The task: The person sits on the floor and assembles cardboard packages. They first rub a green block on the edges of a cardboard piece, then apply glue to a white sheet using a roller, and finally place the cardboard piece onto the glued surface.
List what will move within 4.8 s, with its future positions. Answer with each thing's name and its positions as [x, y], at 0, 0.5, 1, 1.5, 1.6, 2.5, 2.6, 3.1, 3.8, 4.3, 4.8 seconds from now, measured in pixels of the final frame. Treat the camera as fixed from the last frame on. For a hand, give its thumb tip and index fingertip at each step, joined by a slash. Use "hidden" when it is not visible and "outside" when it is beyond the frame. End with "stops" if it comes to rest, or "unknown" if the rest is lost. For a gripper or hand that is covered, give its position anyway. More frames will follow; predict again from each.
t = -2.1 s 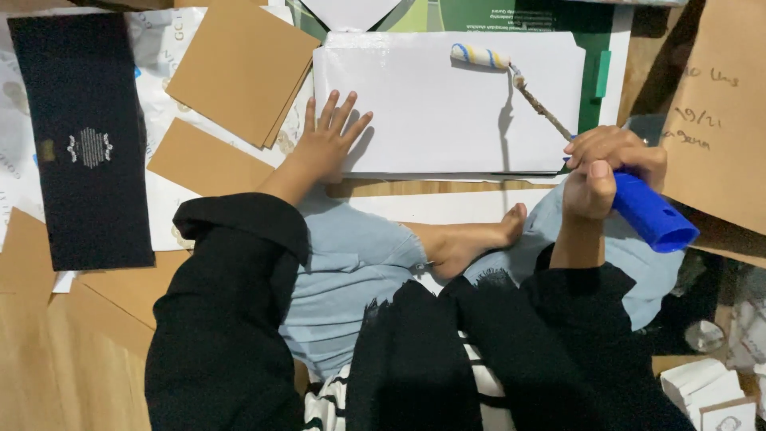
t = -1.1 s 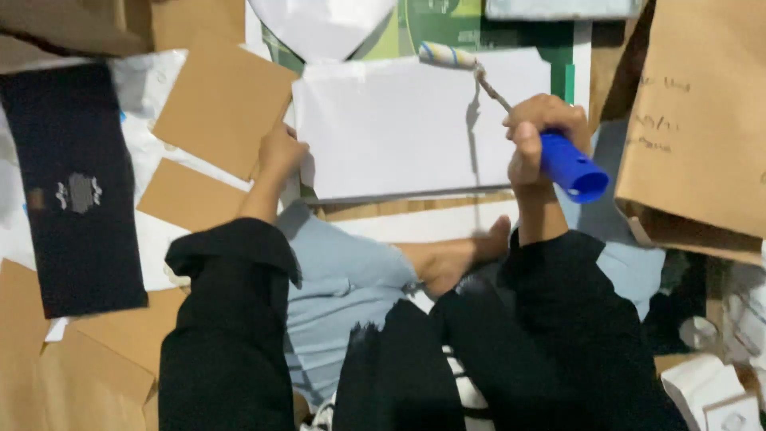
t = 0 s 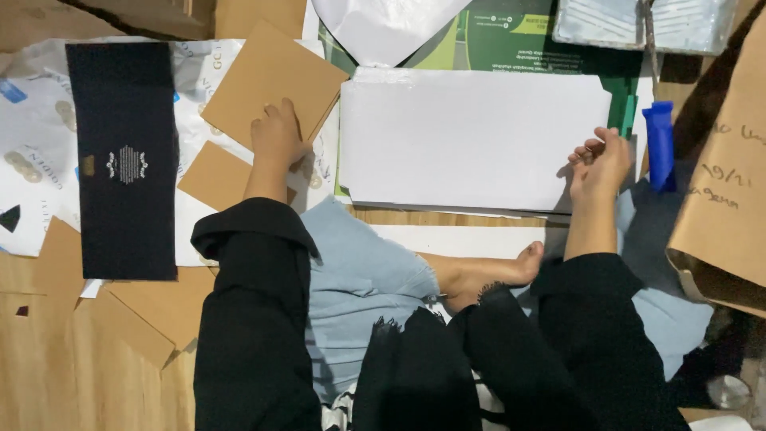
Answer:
square brown cardboard piece: [273, 91] [272, 43] [487, 143] [469, 147] stops
left hand: [297, 141]/[286, 117] [221, 84]/[217, 53] [405, 120]/[427, 76] [408, 171]/[412, 126] [408, 172]/[411, 127] [406, 173]/[413, 128] [406, 173]/[413, 127] [407, 170]/[407, 125] stops
right hand: [609, 131]/[599, 134] [561, 141]/[555, 144] [532, 157]/[554, 140] [511, 161]/[532, 136] [510, 160]/[530, 135] [508, 157]/[533, 139] [504, 165]/[529, 144] stops

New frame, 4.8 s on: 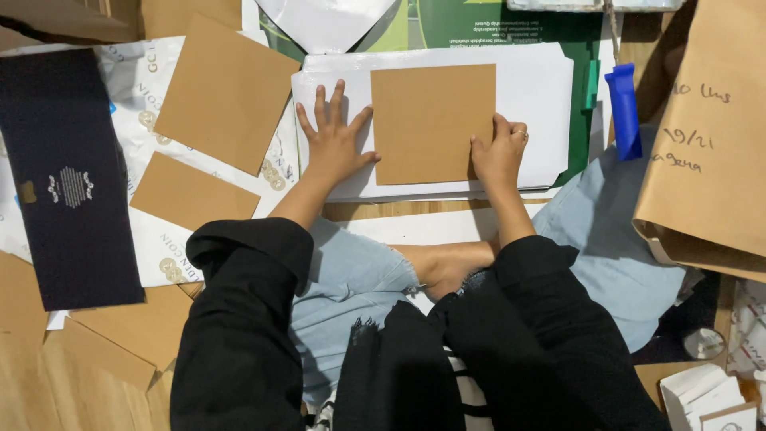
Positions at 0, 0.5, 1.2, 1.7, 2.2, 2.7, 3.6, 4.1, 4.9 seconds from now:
left hand: [380, 159]/[369, 111] [377, 160]/[372, 110] [379, 156]/[381, 109] [383, 175]/[383, 113] [405, 184]/[422, 147] [402, 175]/[422, 146] [406, 178]/[422, 146] [404, 178]/[422, 147] [415, 178]/[423, 146]
right hand: [475, 142]/[495, 119] [475, 141]/[496, 116] [477, 148]/[491, 119] [513, 159]/[507, 152] [499, 179]/[503, 174] [494, 176]/[497, 176] [495, 173]/[496, 174] [500, 174]/[499, 173] [499, 170]/[502, 165]

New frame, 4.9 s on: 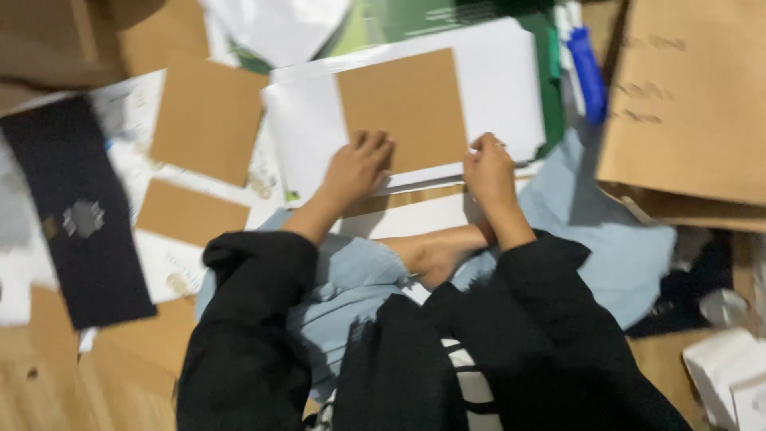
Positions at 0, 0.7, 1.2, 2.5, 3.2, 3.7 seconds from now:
narrow brown cardboard piece: [191, 215] [194, 217] [189, 211] [500, 87] stops
left hand: [390, 173]/[393, 141] [195, 185]/[146, 198] [202, 200]/[122, 203] [453, 124]/[444, 93] [476, 131]/[471, 91] [479, 135]/[472, 91]
right hand: [473, 155]/[476, 149] [423, 171]/[427, 146] [424, 174]/[431, 151] [515, 111]/[535, 73] [507, 99]/[534, 68] [505, 100]/[534, 68]

